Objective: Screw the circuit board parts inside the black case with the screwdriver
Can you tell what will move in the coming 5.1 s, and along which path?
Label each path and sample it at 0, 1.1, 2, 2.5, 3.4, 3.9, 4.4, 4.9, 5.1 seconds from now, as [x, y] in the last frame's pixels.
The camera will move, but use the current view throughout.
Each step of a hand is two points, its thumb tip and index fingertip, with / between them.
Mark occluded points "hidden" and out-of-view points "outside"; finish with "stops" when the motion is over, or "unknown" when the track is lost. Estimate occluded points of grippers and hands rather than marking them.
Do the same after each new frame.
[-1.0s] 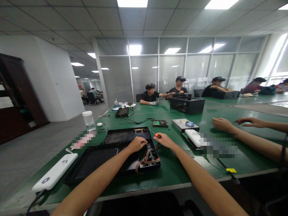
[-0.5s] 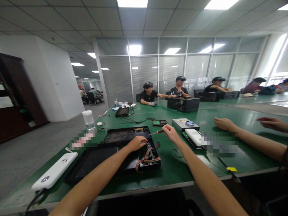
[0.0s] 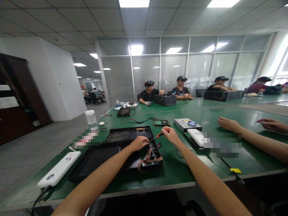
orange-and-black screwdriver: [158, 136] [156, 137] [147, 132] [149, 133] [169, 124] [155, 170] [167, 172] [164, 144] [163, 137]
black case half with ribbon cables: [119, 159] [119, 159] [119, 159] [119, 159] [119, 159] [119, 159] [125, 162] [125, 133] [124, 138]
black case half with small circuit board: [129, 135] [129, 135] [129, 135] [129, 135] [129, 135] [129, 135] [129, 134] [127, 145] [123, 161]
left hand: [148, 144]/[149, 143] [148, 144]/[150, 143] [148, 145]/[149, 144] [148, 145]/[149, 145] [143, 144]/[144, 145] [136, 135]/[133, 138] [133, 140]/[134, 138] [129, 162]/[130, 161] [127, 180]/[128, 179]
right hand: [162, 131]/[162, 133] [160, 132]/[160, 134] [142, 125]/[146, 124] [145, 126]/[150, 125] [169, 127]/[169, 128] [157, 168]/[156, 164] [171, 174]/[169, 173] [155, 145]/[155, 145] [164, 141]/[161, 137]

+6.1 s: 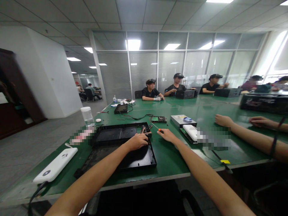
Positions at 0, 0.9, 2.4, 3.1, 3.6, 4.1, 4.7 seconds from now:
orange-and-black screwdriver: [159, 130] [160, 129] [157, 134] [149, 134] [149, 133] [170, 120] [157, 137]
left hand: [146, 145]/[148, 145] [148, 142]/[149, 142] [148, 143]/[149, 142] [147, 144]/[149, 141] [146, 144]/[148, 141] [148, 145]/[150, 145] [142, 138]/[142, 133]
right hand: [158, 132]/[159, 134] [158, 132]/[159, 133] [162, 126]/[162, 130] [146, 126]/[152, 126] [147, 127]/[154, 127] [175, 120]/[173, 125] [153, 140]/[153, 144]

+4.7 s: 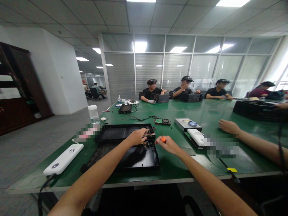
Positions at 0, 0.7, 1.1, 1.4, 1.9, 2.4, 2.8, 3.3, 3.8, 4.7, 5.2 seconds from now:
orange-and-black screwdriver: [162, 139] [161, 167] [167, 145] [170, 135] [161, 138] [165, 137] [162, 132] [158, 136] [162, 132] [161, 135] [157, 135]
black case half with ribbon cables: [126, 133] [125, 130] [121, 145] [124, 154] [121, 156] stops
black case half with small circuit board: [123, 156] [125, 153] [133, 129] [131, 132] stops
left hand: [147, 139]/[147, 134] [134, 137]/[133, 133] [131, 158]/[130, 154] [130, 172]/[129, 168] [132, 165]/[127, 161] [134, 140]/[133, 140] [138, 141]/[139, 142] [148, 140]/[147, 139] [151, 140]/[152, 140] [150, 143]/[151, 143] [150, 143]/[151, 143]
right hand: [158, 142]/[158, 145] [160, 166]/[162, 166] [155, 143]/[151, 140] [170, 136]/[169, 135] [160, 139]/[162, 142] [166, 139]/[168, 141] [162, 134]/[163, 137] [157, 137]/[158, 140] [160, 133]/[161, 136] [166, 129]/[167, 131] [157, 129]/[161, 130]

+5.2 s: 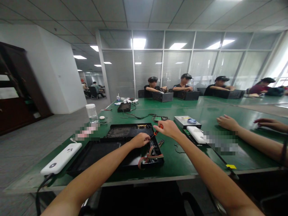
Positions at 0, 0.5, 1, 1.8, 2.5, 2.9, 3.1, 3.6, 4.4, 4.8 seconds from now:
orange-and-black screwdriver: [155, 133] [150, 130] [149, 128] [144, 126] [159, 124] [160, 123] [162, 142] [160, 174] [158, 155] [157, 140]
black case half with ribbon cables: [119, 156] [119, 156] [119, 156] [119, 156] [119, 156] [119, 156] [119, 156] [121, 154] [125, 145] [125, 128]
black case half with small circuit board: [130, 131] [130, 131] [130, 131] [130, 131] [130, 131] [130, 131] [130, 131] [131, 131] [129, 123] [119, 146]
left hand: [149, 142]/[150, 141] [148, 141]/[150, 141] [148, 140]/[149, 140] [146, 138]/[147, 138] [143, 135]/[145, 136] [125, 148]/[124, 145] [127, 135]/[127, 131] [136, 135]/[134, 136] [131, 131]/[132, 130] [124, 158]/[124, 158]
right hand: [156, 127]/[160, 128] [146, 121]/[152, 121] [143, 121]/[151, 121] [142, 122]/[146, 121] [165, 118]/[163, 122] [161, 128]/[160, 129] [155, 143]/[158, 146] [160, 166]/[160, 166] [158, 154]/[158, 153] [159, 137]/[154, 131]

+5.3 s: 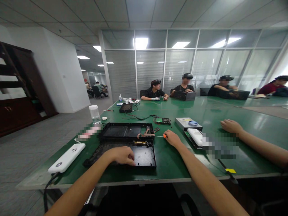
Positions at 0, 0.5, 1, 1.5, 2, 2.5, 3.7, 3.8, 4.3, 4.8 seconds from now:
left hand: [134, 164]/[134, 162] [149, 147]/[149, 148] [150, 144]/[150, 144] [149, 150]/[152, 151] [149, 150]/[151, 151] [151, 142]/[152, 144] [150, 145]/[151, 140] [150, 145]/[151, 141] [150, 145]/[152, 143] [150, 145]/[152, 144]
right hand: [166, 137]/[164, 137] [164, 137]/[163, 138] [162, 137]/[161, 137] [161, 137]/[160, 138] [160, 137]/[160, 138] [160, 137]/[160, 139] [167, 129]/[169, 133] [167, 130]/[168, 134] stops

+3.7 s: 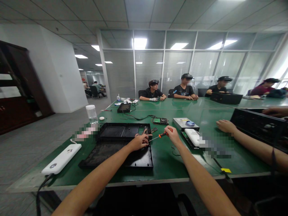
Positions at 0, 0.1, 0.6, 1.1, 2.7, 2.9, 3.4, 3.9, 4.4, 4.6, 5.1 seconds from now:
orange-and-black screwdriver: [160, 136] [159, 137] [158, 138] [158, 138] [167, 123] [149, 170] [155, 179] [159, 150] [161, 133] [158, 135] [156, 137]
black case half with ribbon cables: [124, 132] [124, 132] [124, 132] [124, 132] [124, 132] [124, 132] [124, 132] [120, 148] [119, 154] stops
black case half with small circuit board: [119, 154] [119, 154] [119, 154] [119, 154] [119, 154] [119, 154] [123, 157] [131, 128] [130, 131] stops
left hand: [148, 146]/[149, 141] [148, 146]/[149, 142] [148, 146]/[149, 143] [148, 145]/[149, 144] [150, 150]/[150, 149] [144, 143]/[144, 140] [132, 139]/[133, 135] [131, 166]/[130, 164] [131, 155]/[128, 152] [131, 138]/[128, 135] [134, 145]/[136, 143]
right hand: [165, 129]/[166, 133] [164, 130]/[166, 134] [163, 131]/[164, 135] [163, 132]/[163, 136] [162, 129]/[163, 130] [150, 167]/[149, 163] [157, 173]/[156, 173] [156, 141]/[153, 137] [159, 135]/[160, 138] [156, 137]/[158, 141] [156, 140]/[158, 142]

